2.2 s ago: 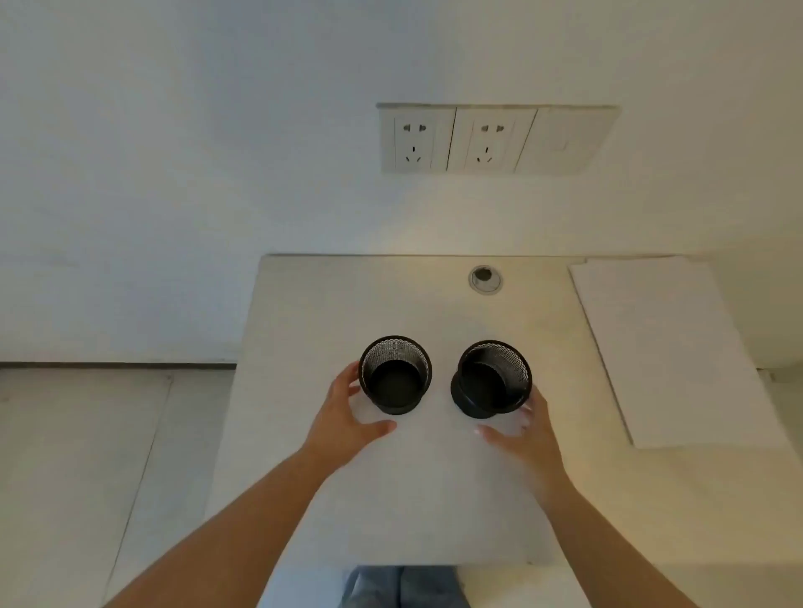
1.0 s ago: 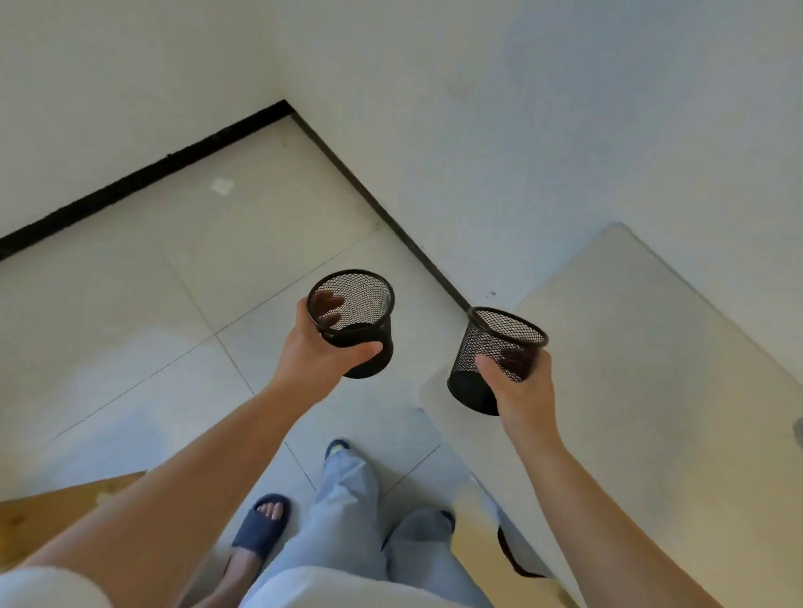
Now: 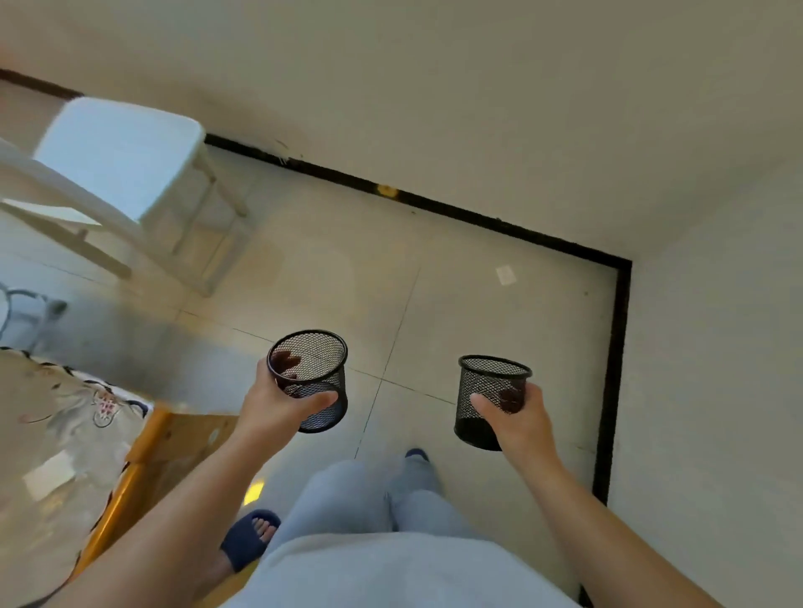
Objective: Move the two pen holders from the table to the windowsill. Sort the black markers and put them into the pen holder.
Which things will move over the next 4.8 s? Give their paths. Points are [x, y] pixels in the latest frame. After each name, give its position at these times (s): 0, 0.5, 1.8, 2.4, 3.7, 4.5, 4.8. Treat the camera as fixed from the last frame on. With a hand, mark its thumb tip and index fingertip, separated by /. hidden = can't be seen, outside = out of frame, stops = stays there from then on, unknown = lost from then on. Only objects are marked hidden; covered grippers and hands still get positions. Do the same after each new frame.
black mesh pen holder: [310, 379] [237, 243] outside outside outside outside outside
black mesh pen holder: [491, 401] [380, 201] outside outside outside outside hidden
left hand: [333, 395]/[296, 357] [249, 228]/[215, 214] outside outside outside outside outside
right hand: [472, 395]/[503, 380] [366, 198]/[394, 198] outside outside outside outside outside

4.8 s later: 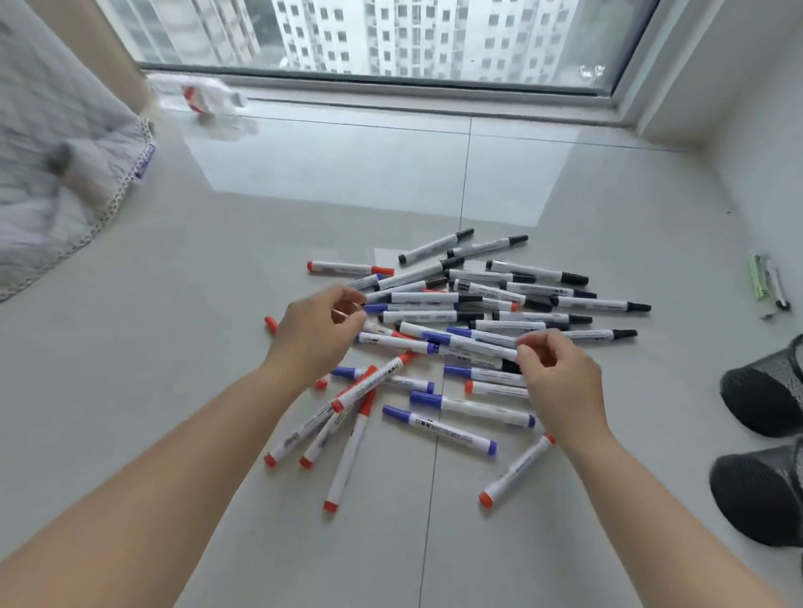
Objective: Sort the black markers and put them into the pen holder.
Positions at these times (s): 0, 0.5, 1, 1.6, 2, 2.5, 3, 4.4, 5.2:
bunch of black markers: hidden hidden hidden [426, 277] [438, 261] [485, 251] [488, 213] [26, 476] [62, 477]
bunch of black markers: hidden hidden [420, 319] [411, 330] [495, 279] [543, 264] [565, 218] [154, 425] [143, 435]
left hand: [361, 310]/[367, 300] [366, 270]/[365, 263] [396, 274]/[395, 261] [420, 278]/[414, 261] [421, 252]/[417, 253] [482, 245]/[474, 242] [478, 223]/[463, 219] [112, 436]/[87, 388] [84, 402]/[94, 379]
right hand: [520, 345]/[512, 345] [433, 307]/[433, 289] [438, 310]/[428, 301] [434, 317]/[414, 295] [520, 281]/[518, 281] [543, 273]/[552, 273] [561, 237]/[579, 240] [146, 429]/[167, 382] [157, 437]/[169, 401]

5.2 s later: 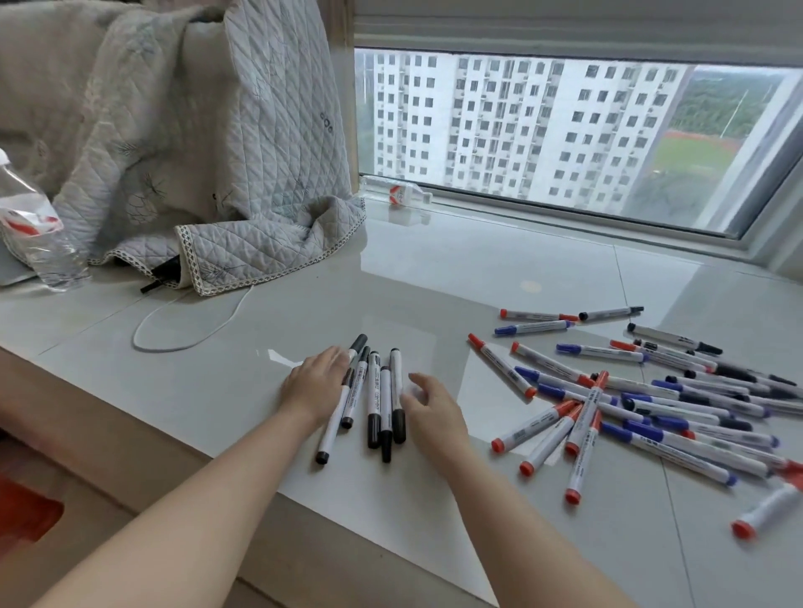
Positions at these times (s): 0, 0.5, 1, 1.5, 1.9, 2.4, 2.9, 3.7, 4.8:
bunch of black markers: [344, 395] [326, 385] stops
bunch of black markers: hidden hidden hidden [701, 343] [701, 342] [729, 311] [761, 337] [644, 339] [422, 386]
bunch of black markers: hidden hidden hidden [792, 391] [779, 401] [786, 437] outside [768, 397] [459, 383]
left hand: [345, 352]/[337, 344] [571, 331]/[559, 303] [677, 346]/[668, 335] [698, 358]/[684, 336] [687, 352]/[668, 335] [699, 318]/[689, 316] [736, 347]/[717, 341] [638, 362]/[629, 369] [439, 392]/[432, 364]
right hand: [402, 392]/[405, 371] [645, 372]/[631, 355] outside [787, 375]/[784, 375] outside outside outside [755, 395]/[756, 399] [451, 398]/[465, 368]

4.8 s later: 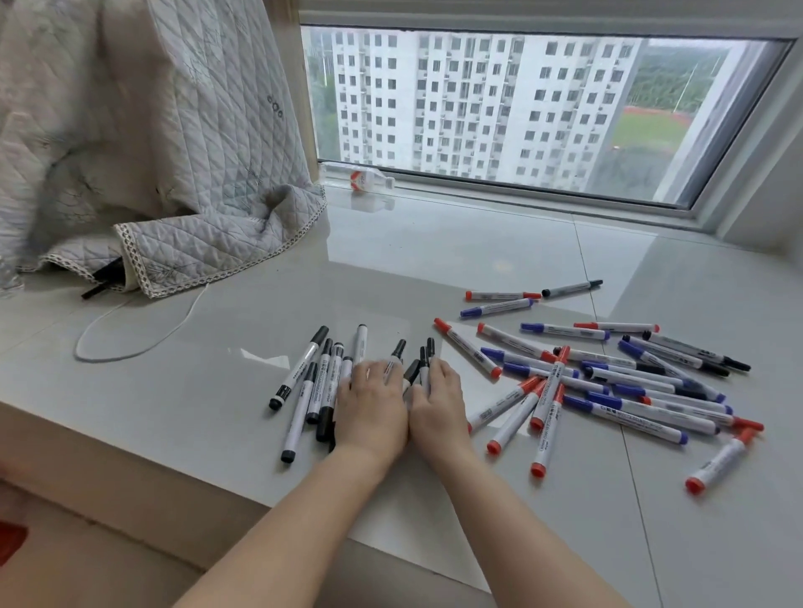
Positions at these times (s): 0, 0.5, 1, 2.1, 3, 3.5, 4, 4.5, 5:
bunch of black markers: [386, 376] [373, 384] [373, 401] stops
bunch of black markers: [425, 370] [401, 397] hidden hidden hidden hidden hidden hidden [403, 400]
bunch of black markers: hidden hidden hidden [608, 340] [579, 287] [675, 313] [684, 325] [682, 264] [497, 260]
bunch of black markers: hidden hidden hidden [635, 380] [733, 392] [741, 347] [708, 358] [748, 349] [714, 370]
left hand: [406, 380]/[398, 353] [382, 384]/[380, 353] [515, 323]/[508, 291] [589, 339]/[589, 335] [570, 285]/[559, 281] [682, 331]/[655, 317] [675, 328]/[658, 321] [678, 284]/[667, 291] [509, 279]/[497, 283]
right hand: [418, 386]/[431, 354] [414, 389]/[418, 362] [662, 359]/[639, 350] [660, 371]/[644, 362] [737, 367]/[726, 357] [726, 344]/[722, 352] [681, 359]/[692, 370] [735, 356]/[741, 359] [690, 326]/[688, 332]

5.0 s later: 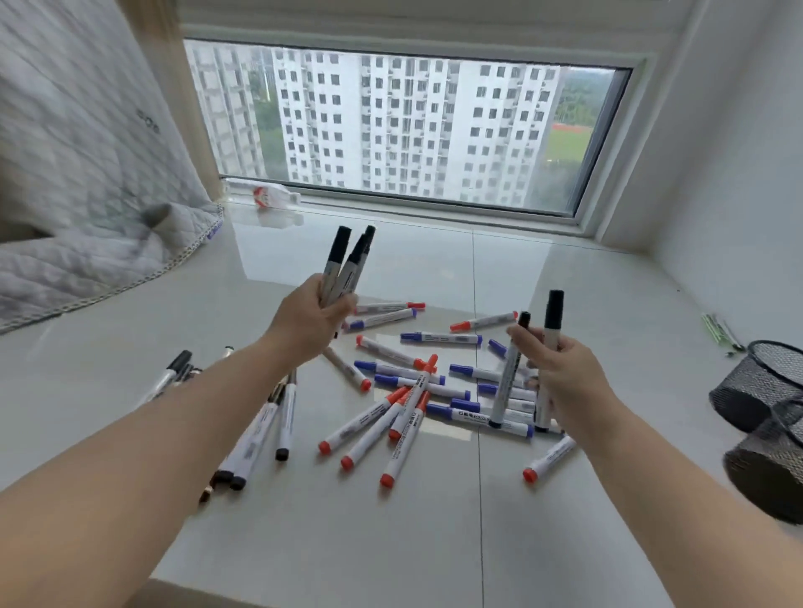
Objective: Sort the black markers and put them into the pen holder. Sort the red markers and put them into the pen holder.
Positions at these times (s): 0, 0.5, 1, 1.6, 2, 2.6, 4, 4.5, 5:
bunch of black markers: [343, 273] [167, 356] [162, 380] [175, 386] [169, 389] [167, 389] [149, 400] stops
bunch of black markers: [529, 366] [359, 410] [318, 406] [297, 415] [291, 418] [291, 420] [241, 418] stops
bunch of red markers: [380, 420] [380, 420] [380, 420] [380, 420] [380, 420] [380, 420] [380, 388] [414, 406] [425, 475]
bunch of red markers: hidden hidden hidden hidden hidden hidden [486, 404] [573, 454] [488, 478]
left hand: [355, 292]/[346, 296] [155, 377]/[139, 379] [129, 410]/[119, 385] [168, 398]/[146, 365] [174, 403]/[144, 365] [171, 391]/[138, 360] [379, 392]/[369, 399] [417, 413]/[400, 422] [417, 485]/[402, 472]
right hand: [508, 327]/[509, 332] [318, 377]/[317, 382] [288, 395]/[321, 353] [248, 403]/[271, 364] [218, 405]/[261, 370] [231, 398]/[266, 369] [481, 410]/[484, 414] [565, 452]/[572, 468] [486, 483]/[496, 505]

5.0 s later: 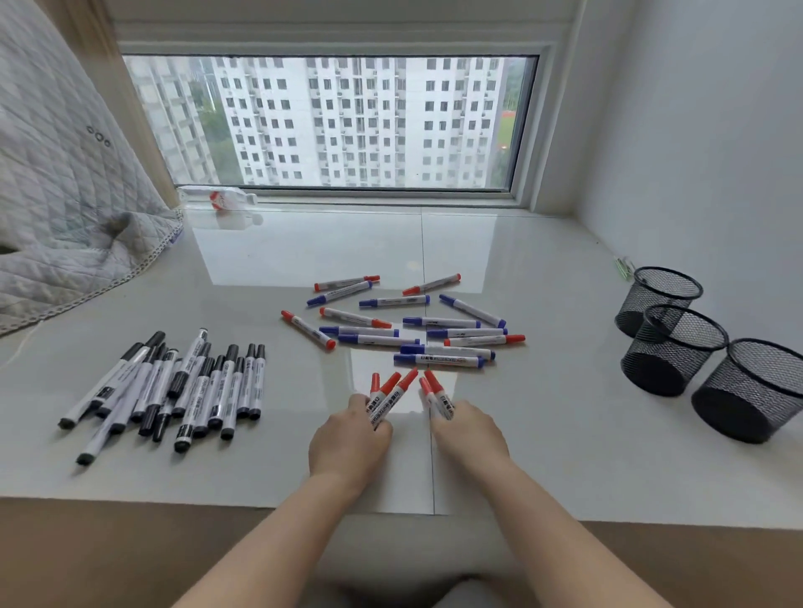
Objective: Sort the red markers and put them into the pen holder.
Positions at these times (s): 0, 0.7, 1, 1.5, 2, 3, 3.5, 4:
bunch of red markers: [385, 401] [361, 420] [360, 428] stops
bunch of red markers: [438, 399] [399, 411] [419, 435] stops
bunch of red markers: [307, 330] [307, 330] [307, 330] [314, 334] [317, 334] [346, 313] [348, 310] [309, 301]
bunch of red markers: [484, 340] [484, 340] [484, 340] [475, 343] [457, 319] [427, 284] [414, 273] [349, 257]
left hand: [379, 409]/[367, 403] [359, 402]/[334, 390] [376, 385]/[346, 359] [297, 325]/[316, 306] [313, 328]/[315, 323] [344, 305]/[332, 311] [340, 292]/[332, 300] [301, 282]/[309, 288]
right hand: [433, 399]/[446, 419] [403, 409]/[414, 383] [458, 372]/[454, 359] [469, 333]/[464, 329] [452, 315]/[452, 314] [422, 284]/[427, 286] [414, 271]/[416, 271] [342, 267]/[352, 264]

